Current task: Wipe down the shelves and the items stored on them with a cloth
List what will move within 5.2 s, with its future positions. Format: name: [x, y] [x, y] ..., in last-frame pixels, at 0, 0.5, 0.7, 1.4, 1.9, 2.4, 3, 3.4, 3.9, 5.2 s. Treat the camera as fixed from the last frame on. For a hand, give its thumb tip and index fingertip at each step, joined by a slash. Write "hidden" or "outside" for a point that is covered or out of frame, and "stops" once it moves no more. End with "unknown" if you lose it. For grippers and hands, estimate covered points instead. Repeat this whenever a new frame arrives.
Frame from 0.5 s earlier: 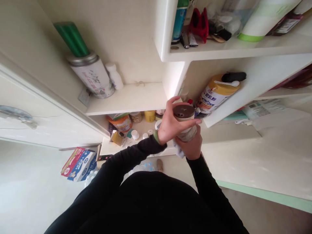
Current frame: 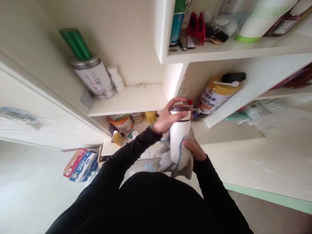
white thermos with brown lid: [180, 134] [174, 133] [172, 129] [193, 128] [195, 129] [183, 130] [190, 123] [179, 124] [166, 128] [117, 166]
gray cloth with blue trim: [178, 161] [174, 160] [173, 153] [186, 156] [188, 154] [189, 145] [192, 130] [180, 137] [171, 153] [126, 182]
left hand: [189, 112]/[184, 101] [179, 109]/[177, 101] [175, 107]/[171, 100] [191, 149]/[188, 127] [192, 145]/[186, 127] [185, 138]/[178, 127] [183, 137]/[182, 127] [170, 132]/[173, 126] [150, 135]/[161, 131] [108, 192]/[114, 164]
right hand: [179, 141]/[175, 127] [175, 149]/[167, 134] [168, 146]/[168, 133] [196, 138]/[190, 131] [198, 139]/[194, 134] unknown

